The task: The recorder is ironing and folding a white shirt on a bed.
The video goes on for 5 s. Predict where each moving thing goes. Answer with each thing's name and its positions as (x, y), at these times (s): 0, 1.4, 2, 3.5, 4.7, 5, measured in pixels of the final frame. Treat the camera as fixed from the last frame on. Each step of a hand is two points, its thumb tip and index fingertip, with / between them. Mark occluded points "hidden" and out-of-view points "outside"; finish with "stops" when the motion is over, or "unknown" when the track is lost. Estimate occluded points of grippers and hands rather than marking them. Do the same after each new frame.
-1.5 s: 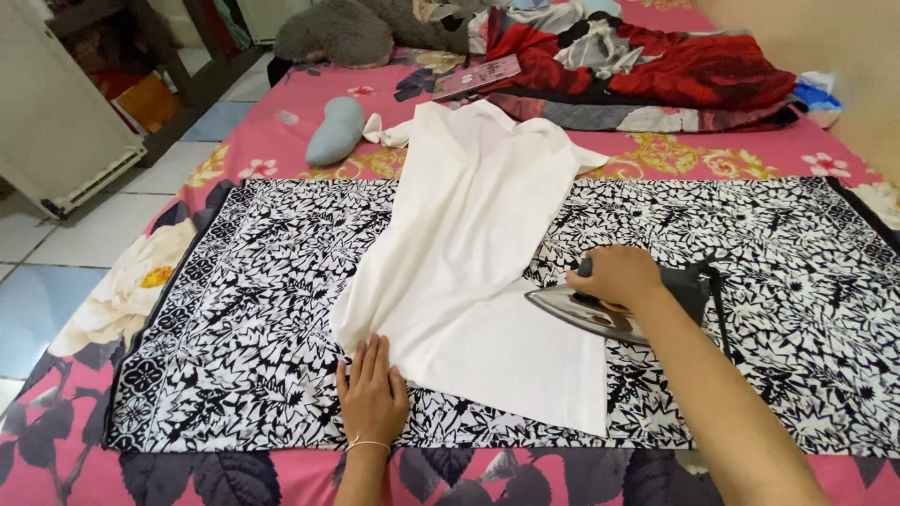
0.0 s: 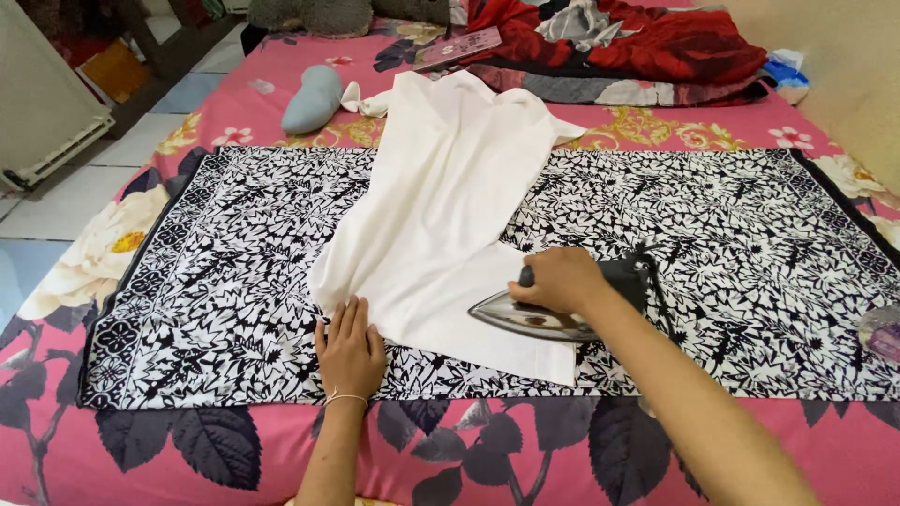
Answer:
dark grey and chrome clothes iron: (562, 306) (598, 334) (648, 355) (523, 287) (608, 292) (636, 322)
left hand: (371, 328)/(360, 299) (370, 325)/(360, 297) (517, 330)/(496, 288) (355, 318)/(353, 292) (355, 313)/(357, 291) (458, 310)/(451, 279)
right hand: (509, 290)/(535, 281) (550, 321)/(573, 308) (598, 347)/(620, 332) (468, 276)/(492, 261) (554, 250)/(586, 253) (583, 272)/(621, 277)

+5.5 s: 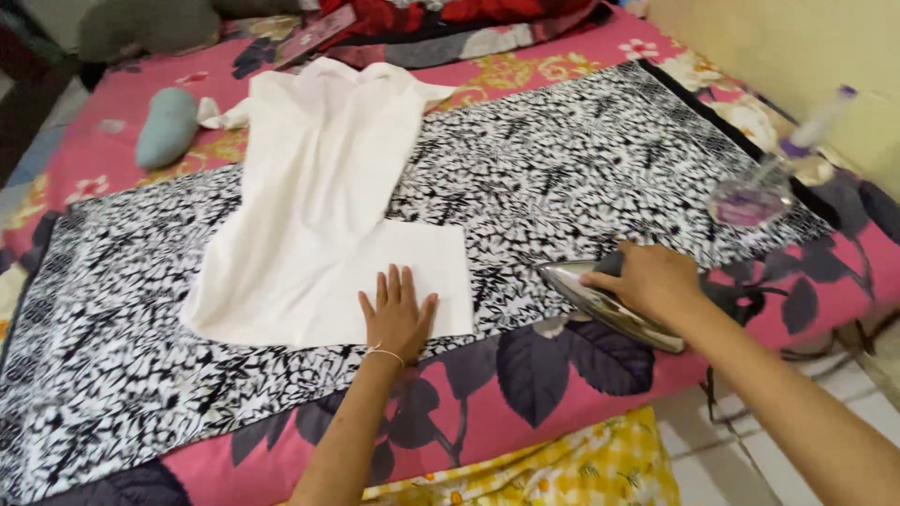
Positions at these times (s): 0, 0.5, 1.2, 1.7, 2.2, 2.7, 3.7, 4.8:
dark grey and chrome clothes iron: (633, 302) (805, 386) (788, 441) (801, 436) hidden hidden hidden hidden
white shirt: (323, 211) (323, 211) (323, 211) (323, 211) (342, 212) (342, 198) (237, 103) (345, 253)
left hand: (437, 298)/(409, 267) (640, 347)/(627, 300) (744, 406)/(748, 356) (562, 284)/(553, 247) (325, 296)/(271, 277) (329, 289)/(330, 278) unknown
right hand: (580, 281)/(628, 266) (832, 357)/(835, 381) (852, 472)/(838, 474) (848, 231)/(866, 228) (449, 219)/(451, 210) (359, 243)/(356, 239) (336, 69)/(332, 62) (387, 302)/(393, 298)

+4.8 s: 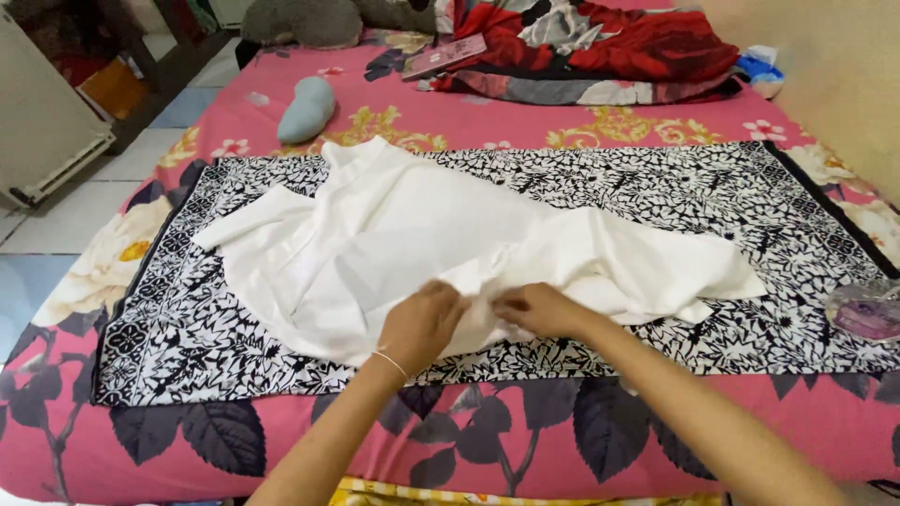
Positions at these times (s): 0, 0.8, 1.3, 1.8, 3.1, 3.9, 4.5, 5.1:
white shirt: (450, 253) (420, 250) (415, 268) (410, 247) (397, 295) (427, 50) (399, 231) (384, 243)
left hand: (465, 309)/(456, 313) (247, 176)/(276, 168) (343, 377)/(318, 321) (351, 331)/(359, 329) (309, 418)/(309, 406) (305, 124)/(260, 100) (341, 320)/(332, 312) (458, 268)/(473, 247)
right hand: (499, 309)/(501, 307) (510, 215)/(518, 228) (505, 295)/(541, 288) (494, 173)/(512, 156) (615, 311)/(609, 315) (654, 18)/(627, 37) (577, 290)/(581, 295) (543, 253)/(557, 249)

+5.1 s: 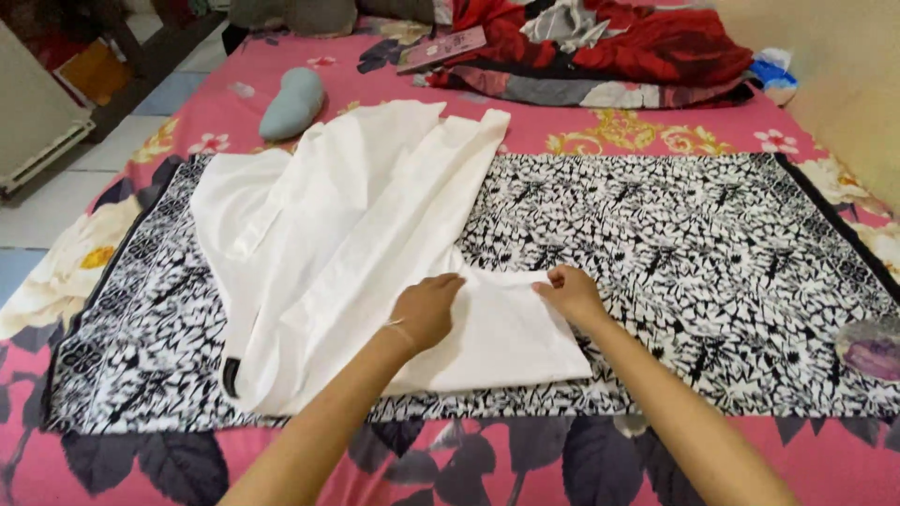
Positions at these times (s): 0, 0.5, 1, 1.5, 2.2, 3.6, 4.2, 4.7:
left hand: (439, 305)/(456, 280) (459, 233)/(459, 221) (514, 235)/(512, 234) (543, 258)/(533, 254) (479, 340)/(474, 297) (537, 310)/(522, 269) (547, 295)/(525, 261) (563, 304)/(541, 264)
right hand: (535, 285)/(551, 280) (553, 224)/(563, 223) (536, 292)/(548, 263) (606, 353)/(608, 356) (574, 256)/(583, 261) (591, 264)/(607, 260) (591, 279)/(615, 300) (605, 323)/(632, 340)

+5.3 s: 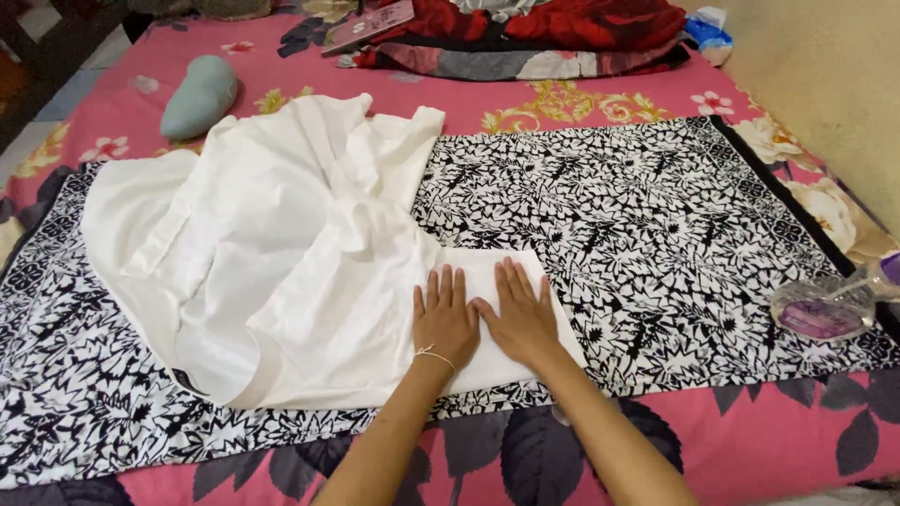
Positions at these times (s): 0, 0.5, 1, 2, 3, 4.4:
clear spray bottle with purple nozzle: (830, 305) (830, 305) (841, 296) (634, 385) (635, 444) (747, 456)
left hand: (473, 303)/(457, 269) (593, 305)/(565, 258) (818, 317)/(837, 261) (466, 315)/(465, 289) (398, 341)/(379, 306) (413, 299)/(416, 275)
right hand: (479, 297)/(503, 261) (687, 279)/(715, 259) (841, 244)/outside (586, 331)/(583, 316) (580, 400)/(564, 357) (737, 411)/(715, 363)

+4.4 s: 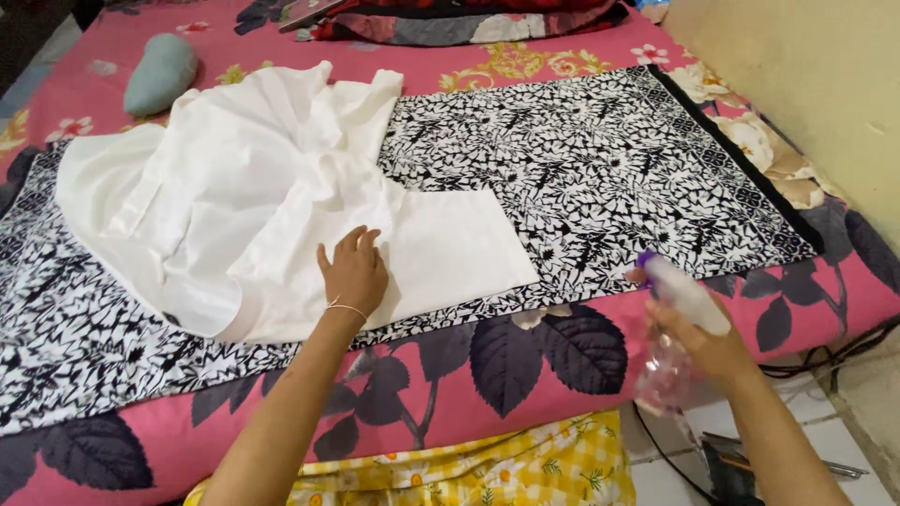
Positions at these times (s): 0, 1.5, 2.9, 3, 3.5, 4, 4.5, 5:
dark grey and chrome clothes iron: (730, 465) (730, 465) (584, 286) (546, 285) (507, 243) (517, 251) (517, 255) (511, 238)
clear spray bottle with purple nozzle: (669, 354) (734, 216) stops
left hand: (376, 255)/(377, 234) (773, 431)/(777, 377) (455, 273)/(435, 246) (426, 280)/(403, 253) (403, 288)/(381, 254) stops
right hand: (652, 311)/(636, 277) (899, 467)/outside (567, 260)/(593, 248) (517, 253)/(545, 239) (474, 200)/(507, 201) (482, 211)/(514, 206) (484, 211)/(517, 209) (482, 194)/(512, 191)

